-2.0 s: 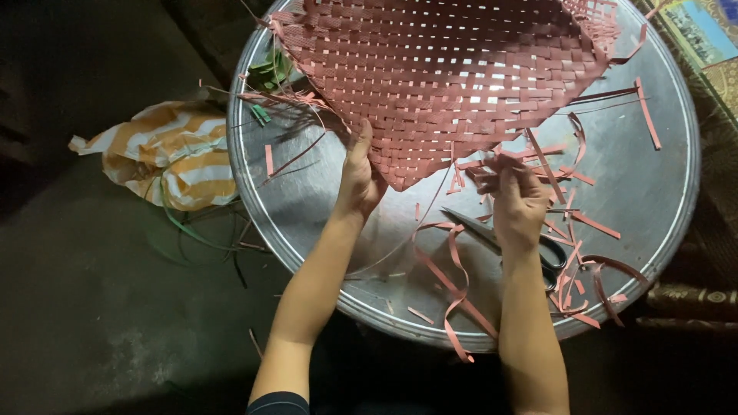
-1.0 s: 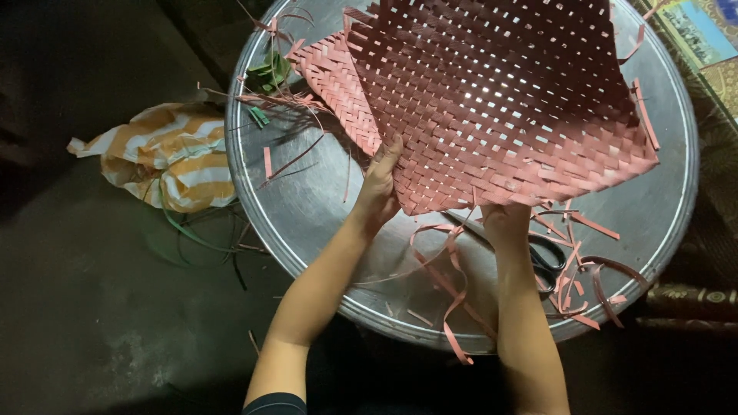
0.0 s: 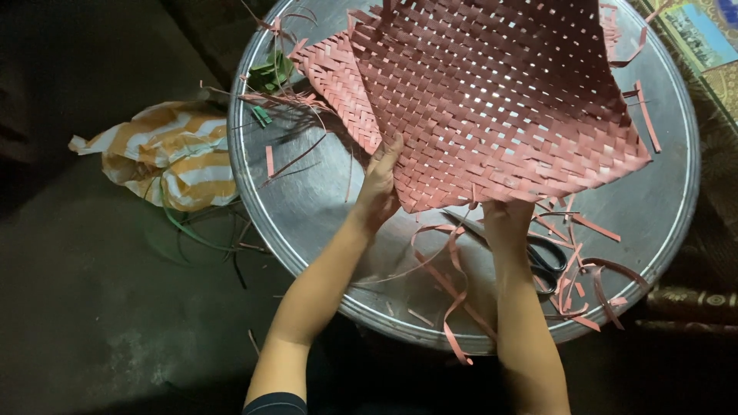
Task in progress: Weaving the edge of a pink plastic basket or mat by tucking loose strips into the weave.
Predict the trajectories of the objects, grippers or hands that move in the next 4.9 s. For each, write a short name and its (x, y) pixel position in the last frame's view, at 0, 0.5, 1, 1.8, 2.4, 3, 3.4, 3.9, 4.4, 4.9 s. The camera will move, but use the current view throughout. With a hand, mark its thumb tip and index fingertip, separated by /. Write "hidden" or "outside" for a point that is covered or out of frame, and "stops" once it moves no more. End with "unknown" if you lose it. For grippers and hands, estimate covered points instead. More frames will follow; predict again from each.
large pink woven mat: (490, 92) (486, 93) (467, 88) (481, 95) (439, 83) (409, 78) (413, 82) (391, 72) (413, 78) (455, 90)
long thin pink strip: (444, 244) (444, 243) (438, 237) (447, 241) (458, 207) (433, 205) (437, 204) (428, 210) (467, 173) (473, 150)
left hand: (395, 168)/(403, 136) (400, 140)/(405, 141) (392, 142)/(397, 138) (411, 140)/(419, 137) (386, 136)/(392, 130) (371, 130)/(378, 131) (374, 133)/(384, 139) (350, 122)/(356, 116) (372, 124)/(379, 117) (400, 141)/(409, 142)
right hand: (494, 200)/(499, 179) (493, 203)/(504, 181) (493, 184)/(516, 160) (499, 173)/(497, 171) (566, 197)/(560, 188) (532, 176)/(522, 169) (468, 183)/(484, 173) (430, 206)/(423, 190) (498, 171)/(487, 167) (477, 173)/(472, 155)

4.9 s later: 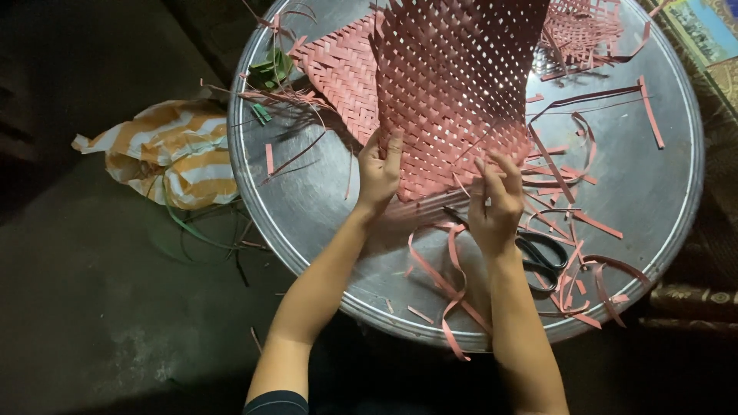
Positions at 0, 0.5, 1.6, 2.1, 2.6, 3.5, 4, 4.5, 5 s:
large pink woven mat: (455, 86) (472, 93) (462, 93) (461, 93) (462, 93) (445, 118) stops
long thin pink strip: (473, 148) (476, 168) (475, 185) (475, 186) (481, 174) (465, 176) (457, 169) (447, 162) (447, 160)
left hand: (400, 138)/(409, 140) (407, 144)/(416, 140) (407, 143)/(416, 158) (407, 145)/(418, 153) (409, 147)/(419, 154) (462, 187)/(463, 183) (436, 167)/(429, 167) (418, 155)/(412, 156) (398, 157)/(392, 160)
right hand: (477, 170)/(472, 152) (475, 176)/(472, 158) (489, 173)/(492, 160) (490, 175)/(495, 158) (484, 174)/(485, 168) (472, 171)/(465, 190) (477, 171)/(476, 174) (484, 177)/(477, 168) (518, 164)/(512, 168)

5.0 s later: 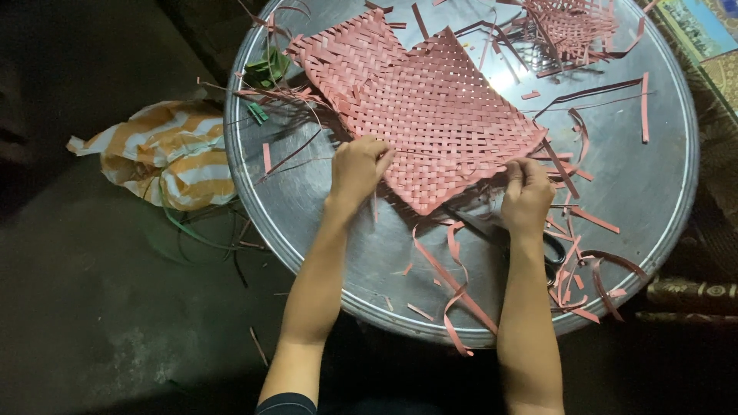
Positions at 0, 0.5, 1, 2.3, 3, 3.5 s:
large pink woven mat: (441, 120) (439, 113) (439, 112) (456, 89) (459, 72) (442, 77)
long thin pink strip: (444, 157) (429, 156) (420, 153) hidden (377, 229) (350, 175)
left hand: (395, 154)/(389, 157) (360, 150)/(356, 155) (359, 138)/(353, 139) (407, 140)/(371, 107) (421, 164)/(418, 147) (420, 151)/(419, 155)
right hand: (514, 160)/(508, 164) (525, 164)/(517, 166) (518, 161)/(510, 166) (456, 172)/(473, 152) (478, 166)/(489, 149) (480, 171)/(501, 146)

